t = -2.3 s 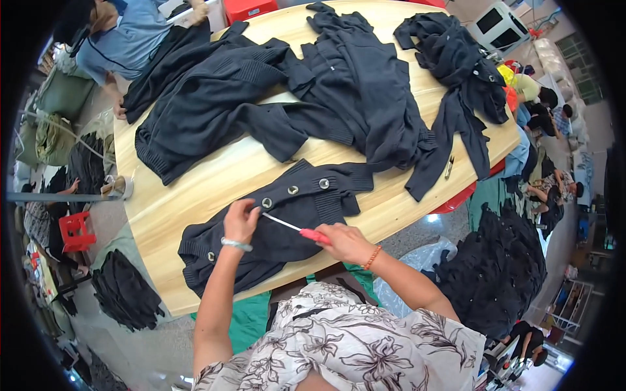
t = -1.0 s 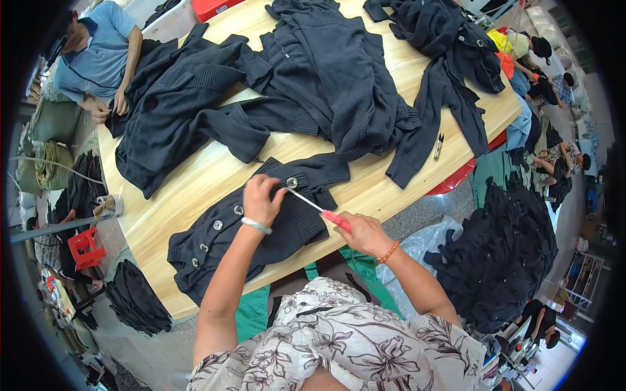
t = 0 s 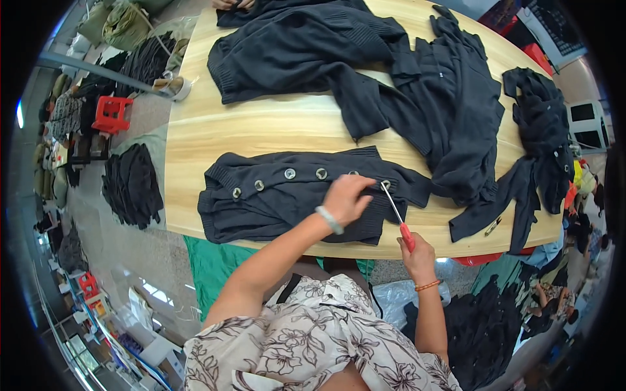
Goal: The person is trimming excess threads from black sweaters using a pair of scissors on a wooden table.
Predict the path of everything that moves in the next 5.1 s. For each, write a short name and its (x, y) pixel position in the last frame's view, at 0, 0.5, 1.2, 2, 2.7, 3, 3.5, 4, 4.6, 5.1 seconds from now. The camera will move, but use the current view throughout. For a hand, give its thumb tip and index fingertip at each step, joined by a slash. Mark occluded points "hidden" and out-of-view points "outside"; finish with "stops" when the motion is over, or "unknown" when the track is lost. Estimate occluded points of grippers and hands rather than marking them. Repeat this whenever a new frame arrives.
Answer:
red air blow gun with metal nozzle: (405, 232) (381, 215) (349, 207) (398, 224) (378, 129) (404, 132) (420, 191) (358, 187) (369, 199) (278, 197)
black buttoned cardigan: (298, 197) (299, 196) (292, 179) (294, 181) (292, 168) (302, 171) (297, 168) (293, 166) stops
left hand: (364, 198)/(367, 183) (240, 186)/(243, 174) (234, 239)/(226, 216) (223, 253)/(217, 233) (223, 180)/(220, 186) (228, 176)/(226, 173) (372, 192)/(379, 163) (374, 190)/(382, 165) (317, 198)/(308, 168) (238, 185)/(232, 167)
right hand: (397, 242)/(405, 240) (378, 235)/(386, 219) (351, 224)/(357, 213) (397, 246)/(389, 235) (375, 145)/(385, 142) (407, 145)/(418, 146) (422, 202)/(429, 196) (368, 201)/(377, 191) (368, 210)/(371, 198) (287, 206)/(294, 196)

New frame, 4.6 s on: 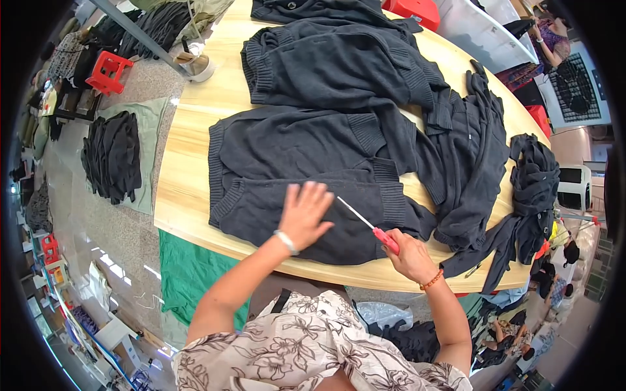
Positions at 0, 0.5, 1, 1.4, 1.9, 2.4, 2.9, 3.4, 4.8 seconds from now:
red air blow gun with metal nozzle: (384, 238) (296, 220) (317, 220) (308, 230) (313, 258) (263, 252) (319, 202) (377, 149) (417, 247)
black buttoned cardigan: (303, 181) (305, 184) (304, 185) (305, 186) (294, 182) (303, 190) (326, 129) (333, 64) (333, 64)
black buttoned cardigan: (471, 166) (471, 166) (471, 166) (471, 166) (471, 166) (471, 166) (471, 166) (471, 166) (456, 205)
left hand: (328, 225)/(328, 195) (246, 195)/(242, 174) (239, 192)/(242, 179) (250, 197)/(230, 177) (223, 169)/(208, 160) (235, 189)/(252, 165) (182, 74)/(219, 41) (231, 31)/(223, 23) (418, 239)/(435, 204)
right hand: (382, 248)/(386, 237) (305, 232)/(314, 223) (316, 231)/(328, 227) (315, 241)/(317, 231) (322, 269)/(320, 257) (264, 262)/(263, 248) (371, 163)/(371, 139) (389, 165)/(392, 167) (403, 254)/(403, 250)

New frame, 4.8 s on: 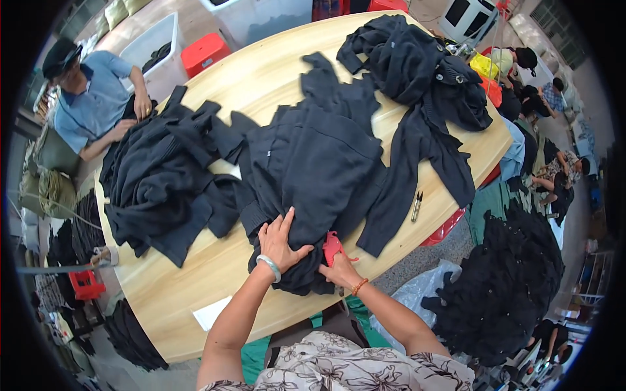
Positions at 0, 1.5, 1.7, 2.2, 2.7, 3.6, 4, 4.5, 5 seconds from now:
red air blow gun with metal nozzle: (333, 246) (313, 295) (335, 265) (325, 255) (290, 313) (313, 267) (261, 226) (340, 248) (282, 320)
black buttoned cardigan: hidden (282, 205) (282, 205) (279, 204) (226, 289) (252, 288) (258, 282) (234, 298) (237, 301)
black buttoned cardigan: (315, 186) (220, 304) (221, 298) (221, 298) hidden hidden hidden hidden hidden
left hand: (309, 248)/(291, 208) (202, 335)/(200, 309) (219, 338)/(211, 313) (319, 270)/(302, 250) (183, 362)/(172, 322) (174, 314)/(167, 299) (182, 313)/(177, 304) (196, 347)/(192, 338) (206, 346)/(199, 340)
right hand: (318, 266)/(323, 259) (299, 314)/(306, 287) (320, 287)/(339, 257) (314, 276)/(320, 270) (276, 336)/(249, 307) (299, 290)/(304, 285) (272, 240)/(276, 232) (351, 257)/(353, 252) (289, 323)/(274, 315)

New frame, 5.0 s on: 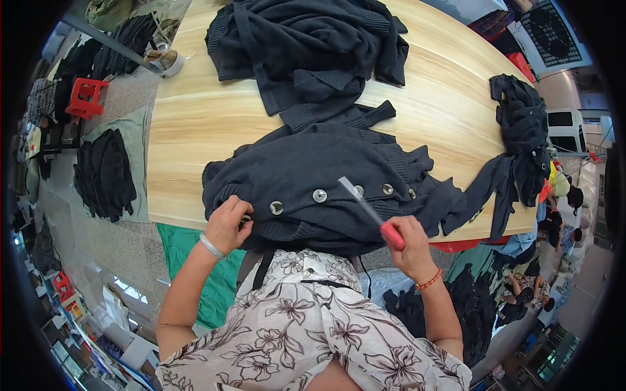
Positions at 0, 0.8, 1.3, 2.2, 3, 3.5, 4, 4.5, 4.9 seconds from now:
red air blow gun with metal nozzle: (390, 233) (311, 255) (349, 255) (374, 236) (408, 239) (417, 244) (428, 246) (389, 249) (330, 238)
black buttoned cardigan: (313, 191) (316, 181) (316, 182) (331, 183) (341, 182) (341, 184) (321, 181) (318, 191) (340, 182)
left hand: (249, 223)/(249, 212) (251, 213)/(252, 211) (284, 213)/(279, 206) (308, 193)/(310, 180) (366, 193)/(365, 184) (391, 199)/(393, 189) (398, 191)/(397, 187) (283, 253)/(279, 233) (309, 253)/(310, 247)
right hand: (390, 239)/(390, 224) (321, 267)/(315, 249) (354, 267)/(356, 254) (376, 252)/(377, 240) (408, 249)/(409, 239) (417, 255)/(418, 247) (427, 254)/(429, 249) (391, 259)/(387, 249) (331, 258)/(327, 242)

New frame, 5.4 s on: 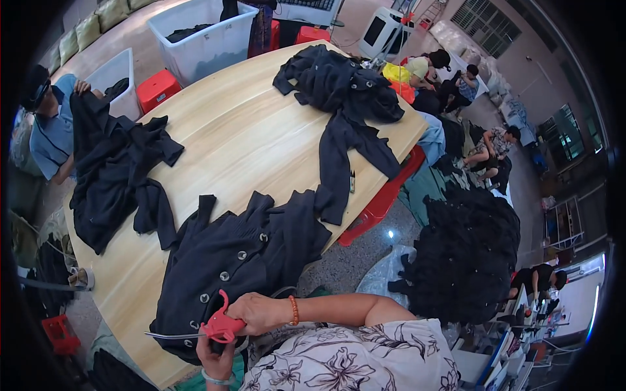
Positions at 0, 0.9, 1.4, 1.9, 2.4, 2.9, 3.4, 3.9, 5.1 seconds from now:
red air blow gun with metal nozzle: (221, 326) (270, 203) (304, 219) (259, 281) (224, 326) (281, 266) (237, 327) (266, 308) (205, 141)
black buttoned cardigan: (230, 264) (230, 286) (228, 288) (220, 294) (221, 285) (225, 289) (219, 290) (205, 299) (130, 159)
left hand: (229, 340)/(216, 331) (167, 336)/(158, 334) (274, 250)/(261, 231) (274, 255)/(260, 235) (205, 337)/(178, 327) (185, 344)/(171, 339) (197, 347)/(183, 345) (208, 357)/(195, 350) (34, 214)/(34, 203)
right hand: (234, 334)/(235, 323) (280, 208)/(286, 208) (311, 222)/(303, 213) (275, 276)/(269, 267) (236, 323)/(232, 313) (289, 275)/(295, 266) (248, 326)/(237, 319) (276, 310)/(268, 303) (212, 147)/(205, 135)

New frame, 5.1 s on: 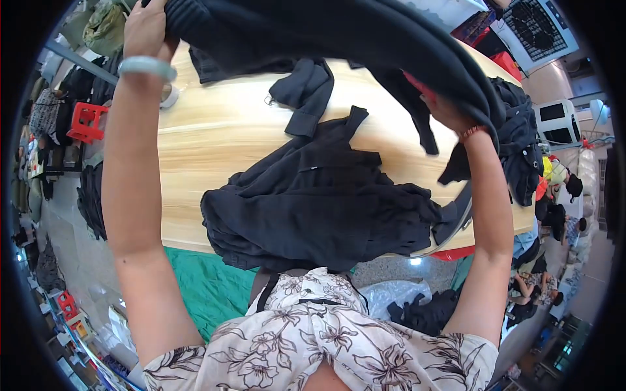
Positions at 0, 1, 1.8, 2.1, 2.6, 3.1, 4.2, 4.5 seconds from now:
red air blow gun with metal nozzle: (419, 86) (394, 214) (421, 210) (438, 181) (392, 193) (430, 158) (297, 230) (335, 223)
black buttoned cardigan: (333, 29) (286, 68) stops
left hand: outside (201, 239)/(201, 234) (215, 263)/(216, 258) (194, 235)/(193, 231) (220, 222)/(213, 208) (192, 188)/(192, 178) (245, 216)/(242, 208) (277, 205)/(271, 197)
right hand: (422, 98)/(423, 81) (388, 229)/(388, 219) (413, 228)/(413, 220) (428, 195)/(427, 188) (385, 209)/(390, 193) (417, 172)/(421, 165) (311, 240)/(313, 227) (340, 233)/(341, 220)

